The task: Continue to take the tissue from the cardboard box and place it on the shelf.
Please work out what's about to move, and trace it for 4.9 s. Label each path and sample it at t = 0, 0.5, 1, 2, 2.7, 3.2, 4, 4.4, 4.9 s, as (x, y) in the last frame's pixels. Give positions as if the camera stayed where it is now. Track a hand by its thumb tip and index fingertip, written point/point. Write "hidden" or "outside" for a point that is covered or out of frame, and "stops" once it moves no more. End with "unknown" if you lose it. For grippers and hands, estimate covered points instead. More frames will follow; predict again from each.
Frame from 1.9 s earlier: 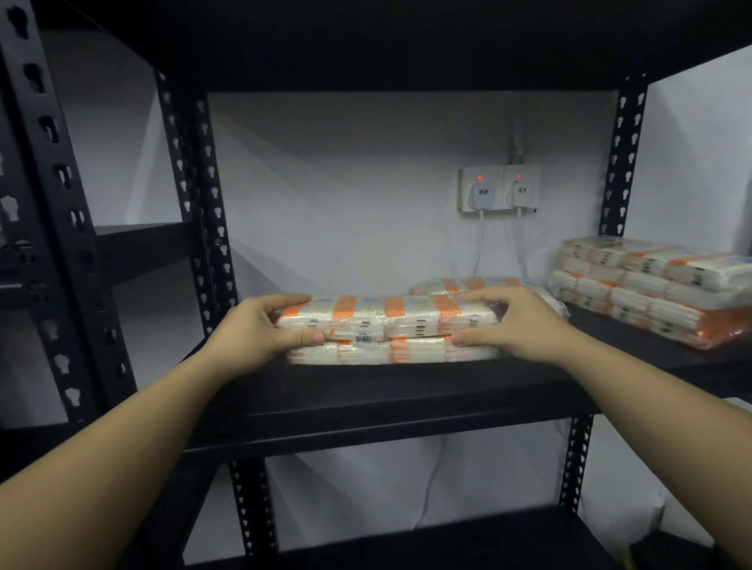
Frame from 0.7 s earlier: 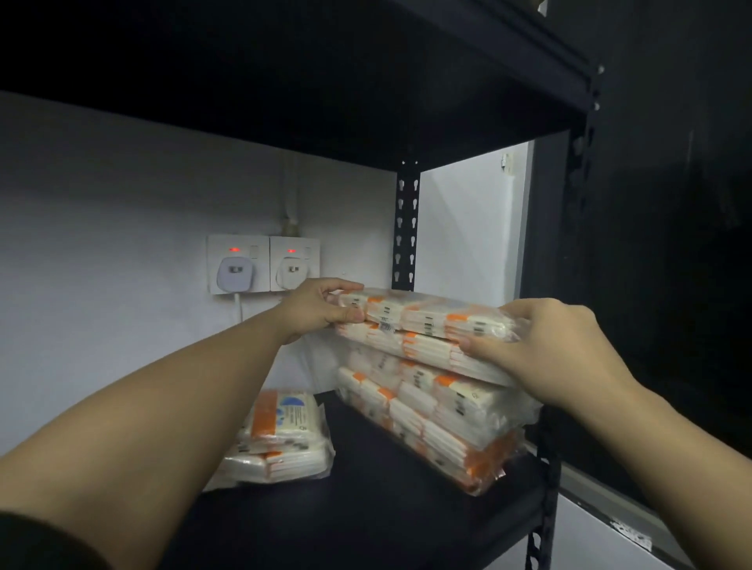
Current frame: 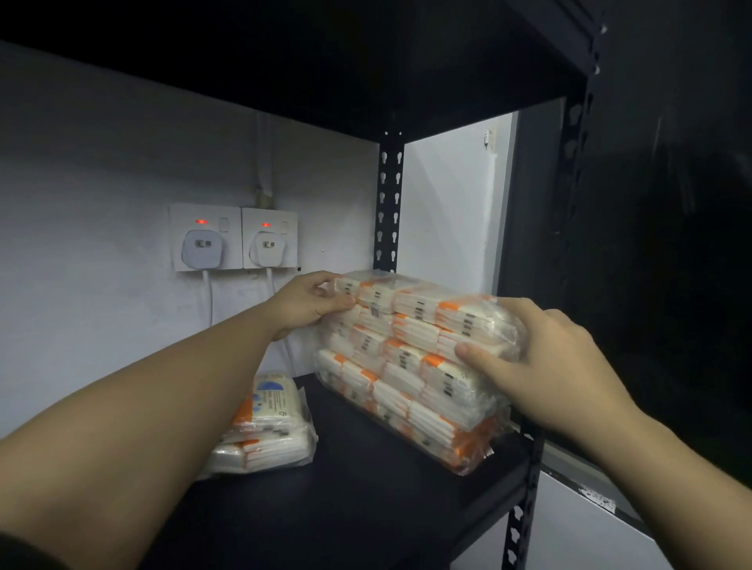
large white and orange tissue pack: (256, 428) (256, 428) (256, 428) (256, 428) (256, 428) (215, 466) (206, 417) (318, 253) (427, 231)
left hand: (355, 301)/(353, 286) (341, 302)/(339, 294) (345, 304)/(343, 294) (348, 288)/(340, 288) (277, 391)/(265, 374) (214, 468)/(231, 414) (66, 479)/(53, 394) (219, 264)/(181, 229) (366, 211)/(332, 204)
right hand: (454, 349)/(490, 297) (444, 402)/(482, 295) (435, 392)/(480, 296) (456, 333)/(494, 286) (391, 377)/(427, 311) (249, 477)/(290, 405) (276, 478)/(292, 390) (408, 293)/(430, 210) (501, 256)/(522, 196)

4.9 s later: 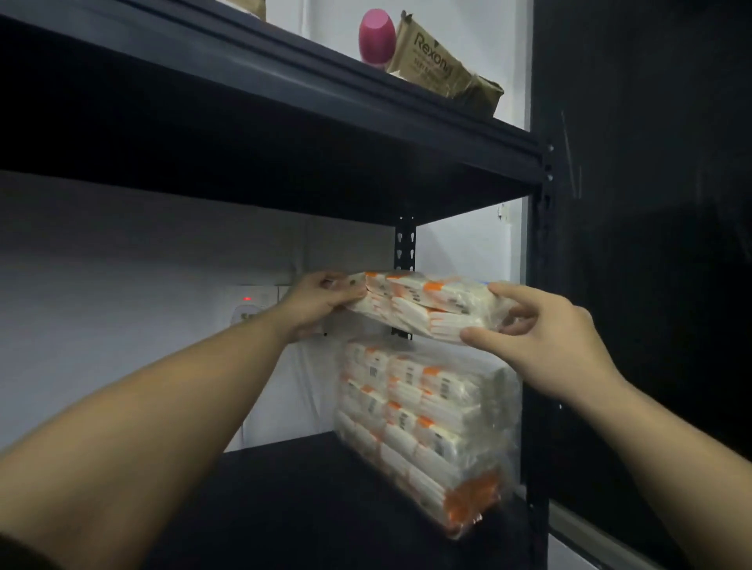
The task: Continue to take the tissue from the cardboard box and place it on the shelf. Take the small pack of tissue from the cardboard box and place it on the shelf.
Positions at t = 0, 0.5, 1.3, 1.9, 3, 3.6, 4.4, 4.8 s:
large white and orange tissue pack: (421, 306) (429, 335) (419, 338) stops
left hand: (369, 291)/(348, 282) (379, 323)/(372, 314) (356, 349)/(340, 317) outside unknown
right hand: (463, 332)/(487, 281) (454, 362)/(479, 315) (420, 402)/(453, 338) outside unknown

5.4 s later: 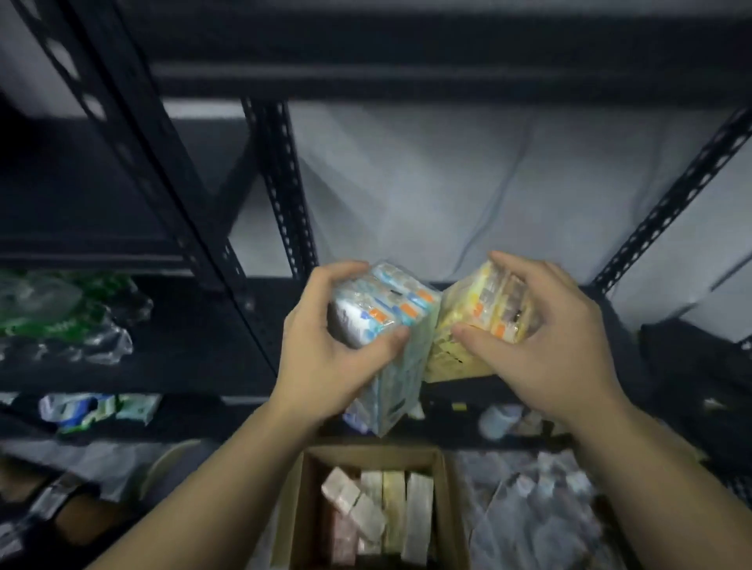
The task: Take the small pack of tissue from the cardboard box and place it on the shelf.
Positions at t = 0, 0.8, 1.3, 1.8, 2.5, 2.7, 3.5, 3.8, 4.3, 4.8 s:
blue pocket tissue multipack: (385, 344) outside outside outside outside outside outside outside outside outside
yellow pocket tissue multipack: (476, 323) hidden outside outside outside outside outside outside outside outside

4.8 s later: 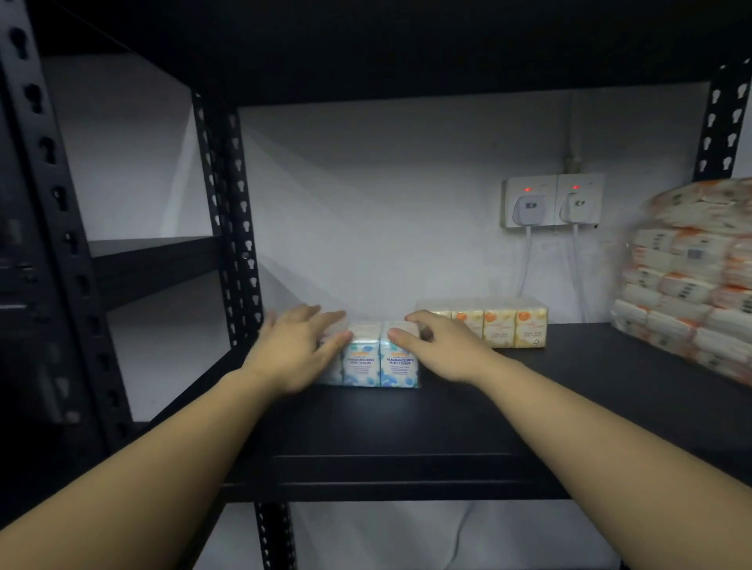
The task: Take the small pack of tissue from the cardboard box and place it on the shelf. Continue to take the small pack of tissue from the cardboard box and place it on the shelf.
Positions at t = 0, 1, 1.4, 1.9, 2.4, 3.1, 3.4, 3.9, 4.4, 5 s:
blue pocket tissue multipack: (347, 357) (318, 372) (320, 368) (329, 359) (345, 343) (363, 324) stops
left hand: (347, 331)/(340, 311) (339, 355)/(306, 344) (327, 381)/(313, 334) (313, 375)/(318, 325) (370, 346)/(363, 308) (385, 325)/(381, 299) (388, 331)/(381, 294) (404, 465)/(370, 382) outside outside
right hand: (389, 332)/(402, 319) (361, 360)/(358, 368) (354, 359)/(361, 310) (375, 361)/(375, 324) (433, 322)/(443, 287) (453, 320)/(449, 298) (446, 327)/(451, 290) (421, 440)/(442, 382) outside outside

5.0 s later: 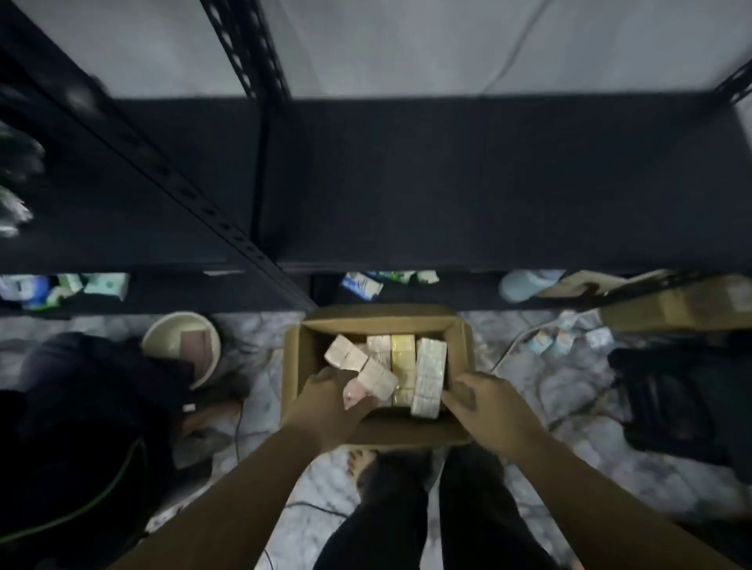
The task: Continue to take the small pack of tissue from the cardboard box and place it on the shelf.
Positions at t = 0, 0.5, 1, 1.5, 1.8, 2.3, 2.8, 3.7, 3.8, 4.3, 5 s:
pink pocket tissue multipack: (362, 367) (364, 365) (360, 370) (365, 356) (373, 325) (423, 52) hidden hidden hidden hidden hidden
blue pocket tissue multipack: (429, 377) (424, 372) (426, 375) (432, 366) (483, 333) hidden hidden hidden hidden hidden hidden
left hand: (377, 398)/(362, 380) (385, 384)/(380, 359) (367, 386)/(374, 356) (379, 372)/(366, 337) (400, 356)/(377, 294) unknown
right hand: (440, 393)/(449, 390) (407, 371)/(422, 361) (414, 377)/(432, 353) (425, 372)/(445, 334) (475, 351)/(500, 289) unknown

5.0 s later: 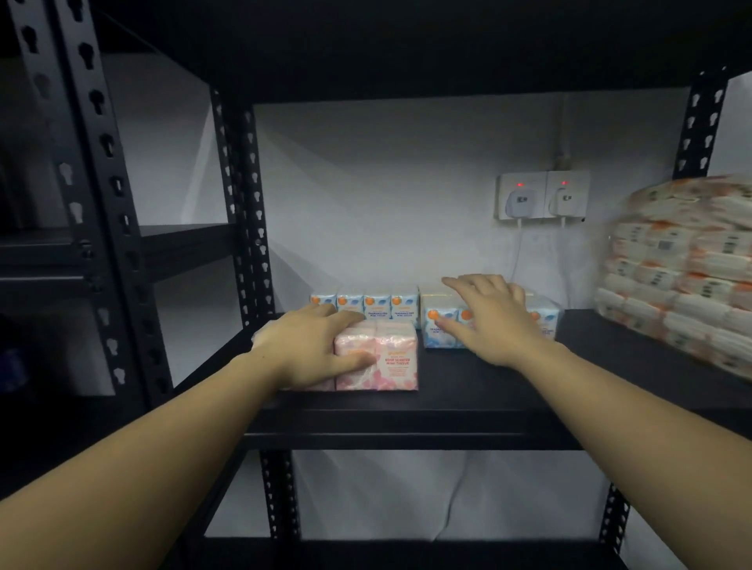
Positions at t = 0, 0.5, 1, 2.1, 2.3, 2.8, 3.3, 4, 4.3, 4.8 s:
pink pocket tissue multipack: (337, 357) (346, 349) (337, 353) (347, 352) (348, 346) (348, 308) (351, 329) (346, 358) (348, 340) (358, 322)
blue pocket tissue multipack: (490, 322) (464, 330) (464, 330) (464, 330) (464, 330) (464, 330) (464, 330) (464, 330) (464, 330) (476, 302)
left hand: (373, 354)/(362, 313) (350, 336)/(339, 306) (285, 323)/(272, 310) (303, 374)/(277, 336) (296, 363)/(283, 333) (327, 287)/(298, 246) (352, 325)/(351, 292) (366, 362)/(373, 318) (361, 347)/(369, 309) (372, 326)/(378, 293)
right hand: (437, 317)/(444, 277) (406, 331)/(410, 309) (402, 323)/(402, 332) (397, 347)/(414, 308) (376, 349)/(393, 316) (319, 224)/(325, 206) (394, 291)/(405, 251) (440, 315)/(448, 317) (443, 322)/(454, 306) (442, 326)/(447, 292)

